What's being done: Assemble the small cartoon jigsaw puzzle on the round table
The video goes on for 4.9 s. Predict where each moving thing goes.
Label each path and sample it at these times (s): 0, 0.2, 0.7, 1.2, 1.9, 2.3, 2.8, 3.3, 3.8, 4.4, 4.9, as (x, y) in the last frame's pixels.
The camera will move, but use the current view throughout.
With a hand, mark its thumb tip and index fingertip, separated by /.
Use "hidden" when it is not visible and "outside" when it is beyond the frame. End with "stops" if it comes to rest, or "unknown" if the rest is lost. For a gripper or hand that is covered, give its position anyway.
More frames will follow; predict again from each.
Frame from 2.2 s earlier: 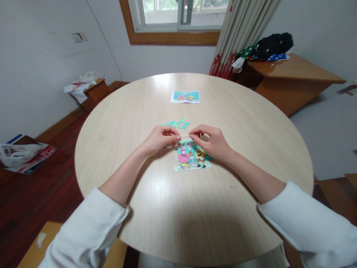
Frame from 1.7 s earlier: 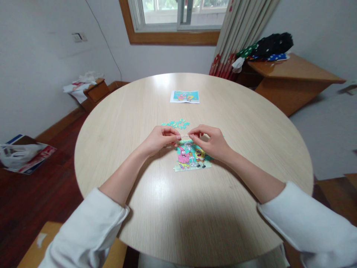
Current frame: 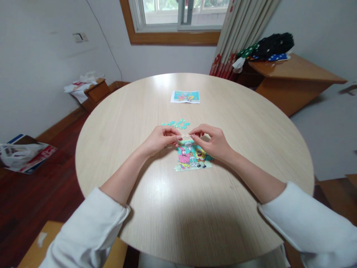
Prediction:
left hand: (183, 139)/(180, 138) (182, 138)/(181, 138) (183, 136)/(179, 140) (184, 139)/(181, 141) (185, 141)/(180, 144) (185, 139)/(180, 144) (185, 137)/(180, 145) (185, 138)/(180, 145) (185, 141)/(181, 144) (186, 142)/(182, 147) (183, 137)/(179, 142)

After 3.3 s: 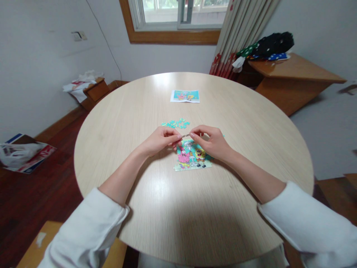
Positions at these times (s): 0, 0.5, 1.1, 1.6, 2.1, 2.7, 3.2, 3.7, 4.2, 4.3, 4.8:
teal jigsaw piece: (186, 136) (186, 136) (186, 136) (183, 133) (185, 136) (185, 138) (185, 138) (186, 139) (186, 139) (185, 139) (185, 143)
left hand: (185, 137)/(179, 144) (184, 140)/(180, 144) (185, 142)/(181, 147) (183, 136)/(179, 141) (185, 141)/(180, 145) (187, 144)/(181, 147) (186, 145)/(181, 147) (185, 143)/(182, 148) (187, 138)/(179, 147) (186, 139)/(178, 147) (187, 145)/(181, 145)
right hand: (189, 135)/(190, 139) (189, 135)/(189, 137) (190, 135)/(188, 136) (190, 134)/(184, 133) (188, 135)/(187, 138) (187, 135)/(186, 139) (187, 134)/(188, 138) (186, 135)/(188, 139) (185, 137)/(188, 140) (184, 139)/(187, 142) (182, 141)/(186, 145)

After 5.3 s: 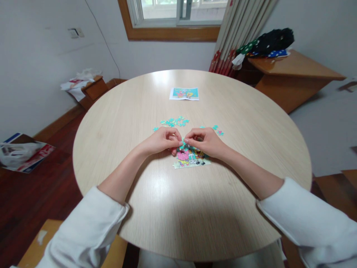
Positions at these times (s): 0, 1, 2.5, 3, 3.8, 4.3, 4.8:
teal jigsaw piece: (184, 144) (176, 150) (176, 153) stops
left hand: (187, 145)/(180, 144) (182, 148)/(172, 146) (180, 157)/(176, 154) (180, 159)/(175, 155) (178, 161)/(175, 158) (178, 160)/(174, 158) (176, 160)/(171, 157)

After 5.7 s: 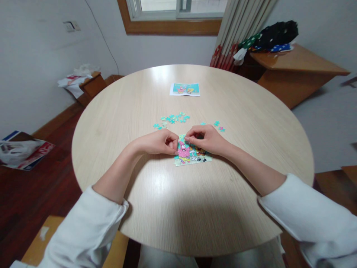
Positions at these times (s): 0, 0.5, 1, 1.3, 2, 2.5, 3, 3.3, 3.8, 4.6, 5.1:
teal jigsaw piece: (217, 124) (217, 124) (217, 124) (217, 124) (217, 124) (217, 124) (217, 123) (215, 121) (214, 120) (210, 121) (208, 122)
left hand: (176, 155)/(170, 153) (169, 129)/(161, 129) (145, 117)/(141, 121) (145, 117)/(144, 121) (161, 123)/(167, 120) (158, 119)/(162, 118) (157, 119)/(161, 117) (157, 119)/(160, 117) (157, 119)/(161, 117) (157, 120)/(161, 118) (159, 123)/(162, 118)
right hand: (185, 139)/(186, 143) (203, 118)/(203, 123) (217, 117)/(211, 117) (222, 117)/(216, 114) (218, 116)/(213, 115) (220, 122)/(219, 124) (212, 126)/(214, 123) (211, 126)/(213, 121) (212, 123)/(209, 121) (205, 117)/(205, 118) (203, 117)/(204, 122)

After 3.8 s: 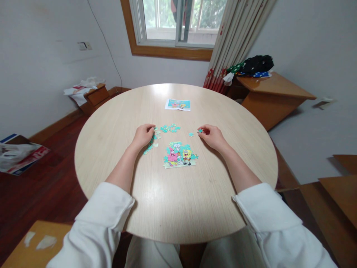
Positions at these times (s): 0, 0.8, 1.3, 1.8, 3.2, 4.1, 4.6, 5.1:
teal jigsaw piece: (200, 131) (194, 131) (193, 132) (192, 133) (190, 135) (190, 135) (191, 133) (192, 131)
right hand: (200, 134)/(197, 132) (192, 128)/(193, 129) (191, 128)/(192, 132) (190, 130)/(191, 133) stops

